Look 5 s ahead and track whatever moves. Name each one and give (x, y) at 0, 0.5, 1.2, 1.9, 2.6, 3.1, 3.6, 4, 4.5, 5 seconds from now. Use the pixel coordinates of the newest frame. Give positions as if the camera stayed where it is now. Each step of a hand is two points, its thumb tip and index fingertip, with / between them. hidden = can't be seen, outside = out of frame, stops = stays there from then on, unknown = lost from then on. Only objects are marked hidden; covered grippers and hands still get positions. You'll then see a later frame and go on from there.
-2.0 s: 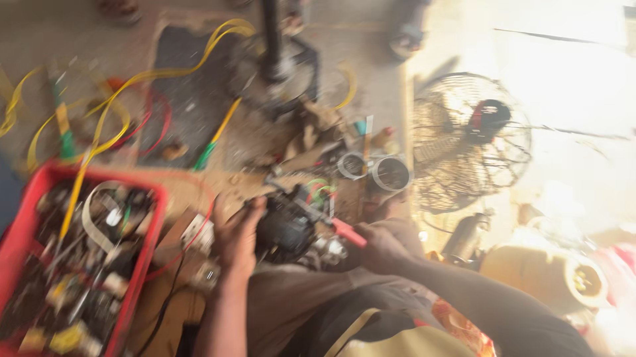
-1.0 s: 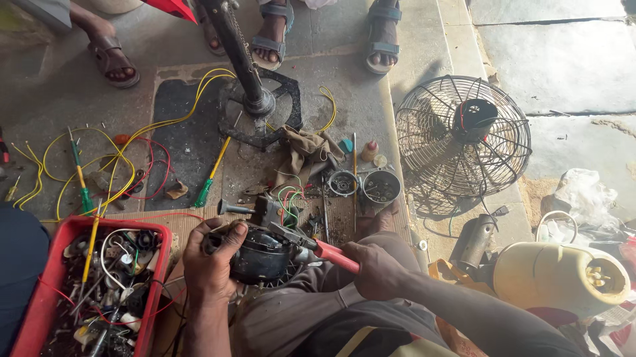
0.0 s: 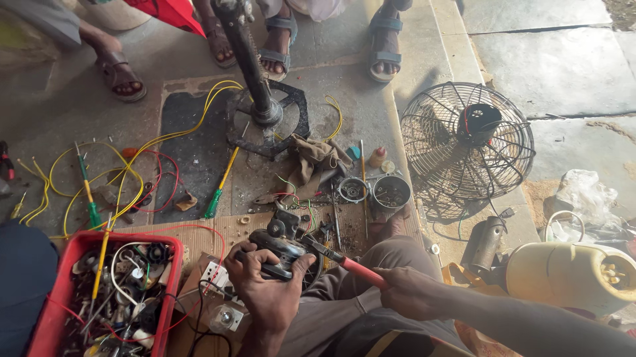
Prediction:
black fan motor: (278, 250) (281, 247) (287, 229) (280, 206) (271, 239) (267, 244) (263, 243) (270, 241) (267, 238) (268, 243)
red-handled pliers: (347, 263) (345, 265) (357, 256) (342, 240) (329, 254) (334, 260) (322, 247) (333, 251) stops
left hand: (311, 258)/(275, 261) (317, 253)/(283, 253) (315, 229)/(284, 229) (304, 206)/(270, 201) (283, 232)/(252, 233) (290, 244)/(258, 249) (274, 234)/(245, 241) (287, 238)/(257, 245) (284, 232)/(254, 238) (280, 234)/(250, 242)
right hand: (386, 298)/(369, 269) (379, 298)/(373, 296) (376, 295)/(375, 289) (350, 275)/(343, 266) (370, 298)/(376, 298) (393, 300)/(389, 298) (335, 265)/(321, 254) (387, 284)/(363, 269) (363, 273)/(350, 260) (364, 281)/(341, 250)

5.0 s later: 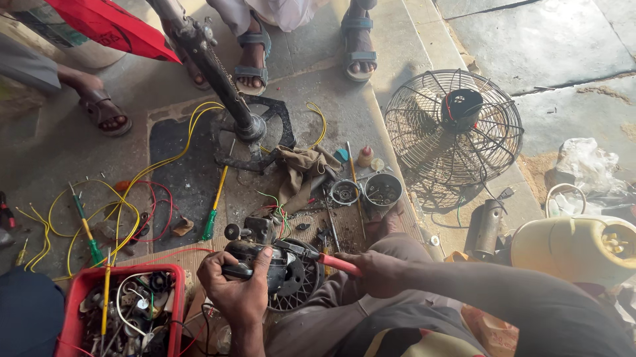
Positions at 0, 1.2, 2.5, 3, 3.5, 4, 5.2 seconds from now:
black fan motor: (256, 261) (255, 258) (257, 245) (271, 237) (296, 271) (297, 265) (287, 256)
red-handled pliers: (323, 258) (316, 259) (318, 247) (373, 225) (395, 213) (382, 218) (360, 270)
left hand: (267, 249)/(238, 262) (272, 250)/(242, 261) (278, 241)/(244, 240) (284, 242)/(257, 219) (312, 258)/(316, 231) (315, 238)/(297, 216) (323, 265)/(254, 255)
right hand: (361, 284)/(336, 256) (373, 302)/(374, 299) (325, 255)/(307, 242) (404, 270)/(375, 237) (418, 271)/(407, 261) (413, 251)/(409, 251) (408, 289)/(415, 285)

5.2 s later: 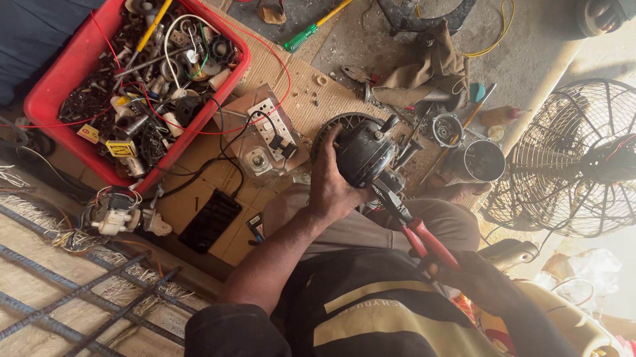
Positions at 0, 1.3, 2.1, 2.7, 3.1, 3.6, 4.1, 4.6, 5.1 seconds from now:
black fan motor: (365, 155) (367, 145) (365, 150) (365, 148) (356, 154) (342, 155) (339, 152) (333, 151) (330, 154)
red-handled pliers: (410, 224) (432, 216) (439, 215) (435, 232) (424, 254) (423, 259) stops
left hand: (386, 192)/(337, 125) (389, 177)/(345, 118) (389, 181)/(337, 126) (394, 184)/(337, 125) (389, 180)/(333, 142) (305, 158)/(308, 153) (303, 154)/(307, 155) (298, 149)/(301, 147) (293, 152)/(296, 152)
right hand: (429, 270)/(429, 268) (453, 253)/(434, 247) (474, 257)/(448, 235) (461, 276)/(439, 239) (454, 268)/(450, 253) (364, 171)/(370, 184) (366, 180)/(366, 177) (350, 179)/(351, 178) (349, 185)/(350, 178)

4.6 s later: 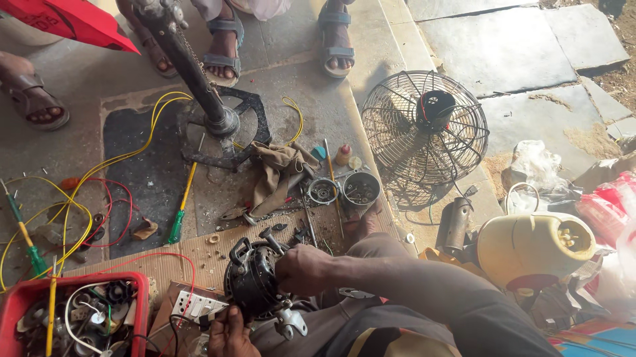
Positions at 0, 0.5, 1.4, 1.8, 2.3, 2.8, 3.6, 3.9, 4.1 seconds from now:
black fan motor: (255, 280) (255, 284) (258, 282) (258, 281) (266, 280) (257, 249) (270, 265) stops
red-handled pliers: (366, 295) (366, 295) (366, 295) (366, 295) (366, 295) (366, 295) (380, 274) (375, 245) (365, 216)
left hand: (232, 302)/(233, 298) (229, 309)/(233, 305) (230, 307)/(231, 301) (232, 308)/(233, 303) (242, 317)/(242, 310) (274, 264)/(232, 246) (268, 264)/(247, 260) (268, 302)/(259, 296) (270, 299)/(264, 293)
right hand: (281, 290)/(283, 286) (283, 295)/(280, 288) (287, 288)/(276, 280) (282, 283)/(277, 281) (304, 229)/(303, 219) (313, 210)/(309, 206) (422, 279)/(419, 276) (432, 267)/(426, 261) (434, 247)/(401, 218)

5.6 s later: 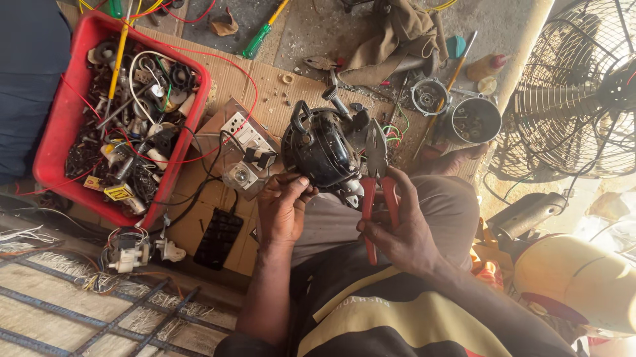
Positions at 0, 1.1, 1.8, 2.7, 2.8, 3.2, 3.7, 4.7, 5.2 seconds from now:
black fan motor: (324, 149) (323, 144) (323, 144) (332, 129) (333, 127) (332, 128) (326, 132) (324, 137) (324, 139)
red-handled pliers: (378, 180) (433, 235) stops
left hand: (301, 181)/(298, 177) (299, 206)/(297, 201) (312, 175)/(283, 141) (365, 157)/(307, 97) (366, 156)/(306, 97) (369, 152)/(304, 99) (368, 155)/(297, 108) (354, 158)/(293, 110) (360, 153)/(291, 113)
right hand: (366, 229)/(384, 172) (470, 251)/(455, 237) (412, 128)/(407, 119) (357, 132)/(358, 121) (356, 133)/(358, 121) (357, 130)/(359, 120) (422, 160)/(415, 144) (350, 179)/(346, 153) (339, 194)/(336, 157)

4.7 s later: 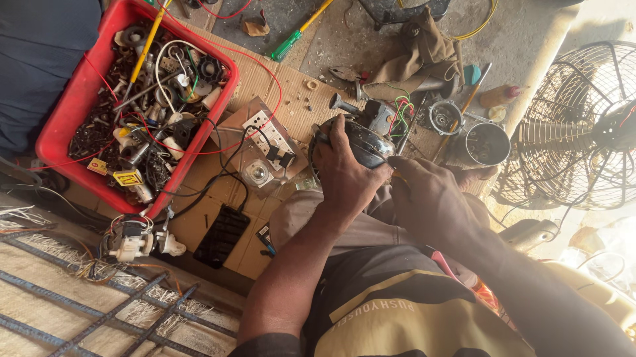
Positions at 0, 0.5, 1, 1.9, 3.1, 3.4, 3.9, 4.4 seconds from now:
black fan motor: (362, 144) (362, 145) (357, 146) (354, 148) (371, 145) (374, 153) (383, 148) (385, 145)
small yellow-handled screwdriver: hidden hidden hidden (387, 182) (421, 179) (421, 179) (421, 179) hidden
left hand: (389, 167)/(339, 114) (398, 163)/(335, 117) (373, 166)/(328, 124) (372, 167)/(321, 128) (360, 182)/(377, 105) (359, 190)/(387, 117) (383, 115)/(376, 123) (378, 110)/(378, 115)
right hand: (395, 185)/(391, 160) (380, 199)/(381, 163) (379, 194)/(380, 157) (388, 189)/(375, 158) (431, 158)/(427, 148) (411, 145)/(398, 139) (417, 153)/(405, 138) (421, 163)/(413, 146)

